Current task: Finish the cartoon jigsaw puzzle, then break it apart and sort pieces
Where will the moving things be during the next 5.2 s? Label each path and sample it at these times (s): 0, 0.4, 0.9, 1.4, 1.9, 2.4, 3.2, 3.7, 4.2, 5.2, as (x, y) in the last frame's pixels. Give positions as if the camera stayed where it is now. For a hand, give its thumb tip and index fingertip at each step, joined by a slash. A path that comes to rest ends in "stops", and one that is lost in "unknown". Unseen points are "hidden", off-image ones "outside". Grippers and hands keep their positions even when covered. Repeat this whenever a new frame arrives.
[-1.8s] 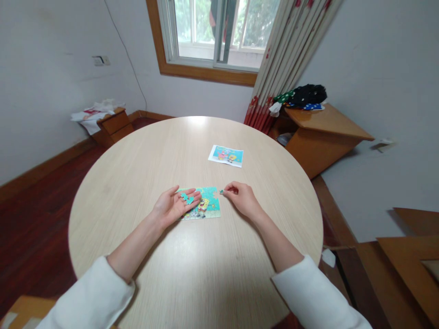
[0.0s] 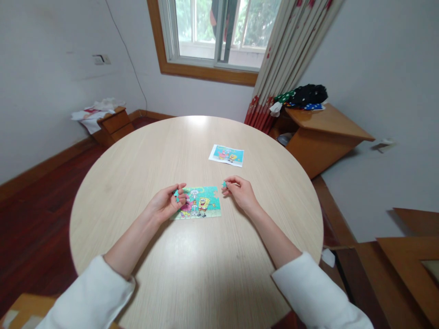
turquoise jigsaw piece: (224, 185) (220, 190) (194, 208) hidden hidden hidden hidden hidden hidden hidden
left hand: (180, 187)/(182, 184) (170, 180)/(166, 184) (196, 206)/(184, 212) (181, 197)/(175, 204) (175, 194)/(169, 201) (174, 195)/(170, 203) (173, 197)/(169, 204) (173, 197)/(169, 205) (173, 198)/(169, 206) (171, 193)/(168, 196)
right hand: (224, 182)/(224, 183) (218, 187)/(215, 184) (196, 205)/(189, 197) (201, 201)/(194, 195) (202, 205)/(193, 204) (201, 207)/(194, 206) stops

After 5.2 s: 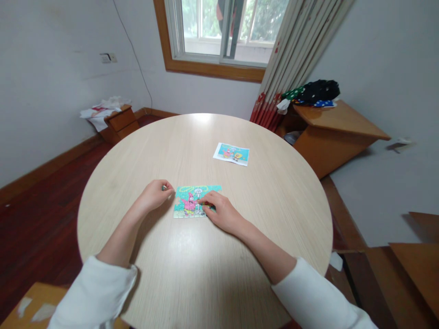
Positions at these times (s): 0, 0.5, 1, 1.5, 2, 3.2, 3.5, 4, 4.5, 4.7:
right hand: (205, 207)/(197, 206) (205, 206)/(197, 205) (206, 201)/(200, 203) (248, 168)/(252, 161) (240, 162)/(249, 151) (202, 185)/(200, 188) (192, 190)/(187, 190) (184, 200)/(186, 188) stops

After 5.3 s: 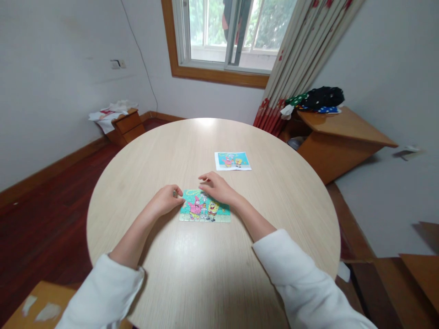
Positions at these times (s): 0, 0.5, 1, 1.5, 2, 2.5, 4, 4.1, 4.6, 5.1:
turquoise jigsaw piece: hidden hidden hidden (175, 190) (178, 190) (177, 190) (172, 185) (173, 185) (174, 188) (183, 195)
turquoise jigsaw piece: hidden hidden hidden hidden (185, 196) (185, 196) hidden hidden (176, 189) (187, 197)
left hand: (183, 201)/(181, 198) (183, 201)/(181, 202) (184, 201)/(181, 202) (180, 183)/(182, 180) (181, 186)/(192, 182) (180, 184)/(191, 180) (171, 186)/(171, 175) (172, 187)/(173, 175) (176, 188)/(176, 177) (186, 194)/(190, 185)
right hand: (201, 188)/(199, 182) (230, 201)/(229, 202) (231, 206)/(228, 204) (231, 206)/(228, 204) (231, 206)/(228, 204) (231, 206)/(228, 204) (230, 204)/(228, 205) (230, 204)/(228, 205) (234, 196)/(229, 196) (233, 196)/(228, 198)

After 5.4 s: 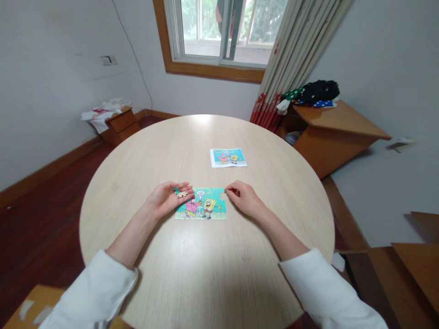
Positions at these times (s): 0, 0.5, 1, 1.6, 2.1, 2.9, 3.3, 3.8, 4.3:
turquoise jigsaw piece: (178, 192) (191, 196) (190, 197) (181, 191) (180, 190) (179, 189) (181, 189) (183, 189) (184, 184)
turquoise jigsaw piece: (182, 195) (197, 202) (206, 199) (237, 177) (230, 182) stops
left hand: (180, 188)/(188, 181) (188, 183)/(205, 187) (192, 189)/(205, 189) (182, 185)/(193, 183) (179, 186)/(189, 180) (180, 187)/(187, 179) (181, 188)/(183, 178) (185, 191)/(189, 178) (185, 185)/(185, 182)
right hand: (229, 191)/(224, 193) (201, 205)/(195, 199) (210, 200)/(204, 201) (239, 175)/(238, 177) (230, 181)/(231, 178) (231, 184)/(229, 174) (231, 184)/(228, 173) stops

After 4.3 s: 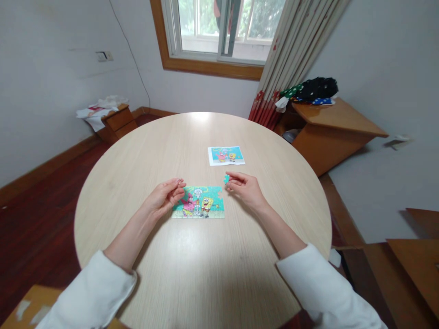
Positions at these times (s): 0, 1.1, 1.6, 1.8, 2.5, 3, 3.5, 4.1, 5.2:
turquoise jigsaw piece: (180, 183) (183, 182) (175, 178) (166, 178) (172, 187) (192, 187) (200, 186) (209, 147) (207, 127)
turquoise jigsaw piece: (227, 179) (224, 182) (223, 182) (223, 182) (222, 184) (211, 187) (207, 186) (218, 147) (219, 130)
left hand: (181, 183)/(181, 180) (191, 186)/(186, 178) (185, 183)/(179, 175) (175, 183)/(169, 174) (178, 193)/(177, 188) (195, 193)/(192, 188) (205, 192)/(201, 190) (214, 154)/(214, 153) (210, 135)/(213, 137)
right hand: (226, 185)/(224, 174) (223, 187)/(221, 177) (223, 189)/(220, 179) (223, 189)/(220, 179) (222, 189)/(219, 180) (211, 193)/(206, 182) (209, 191)/(202, 180) (218, 153)/(213, 138) (219, 139)/(211, 119)

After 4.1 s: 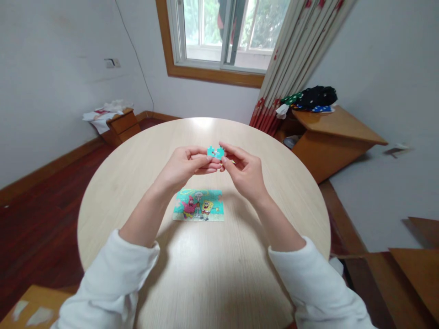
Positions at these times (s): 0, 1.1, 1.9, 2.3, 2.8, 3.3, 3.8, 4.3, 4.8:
turquoise jigsaw piece: (211, 152) (210, 134) (210, 135) (212, 136) (212, 136) (211, 137) stops
turquoise jigsaw piece: (219, 153) (221, 137) (222, 137) (222, 136) (222, 136) (221, 139) (220, 140) stops
left hand: (216, 159)/(216, 158) (212, 141)/(215, 143) (212, 141)/(211, 155) (212, 141)/(213, 155) (211, 143)/(214, 155) (212, 146)/(207, 159) (212, 146)/(208, 158) (211, 143)/(207, 159) (208, 143)/(207, 157)
right hand: (219, 158)/(215, 144) (221, 146)/(214, 127) (220, 147)/(215, 126) (221, 145)/(216, 122) (220, 146)/(217, 122) (220, 147)/(215, 126) (219, 148)/(214, 129) (217, 149)/(210, 131) (217, 149)/(211, 133)

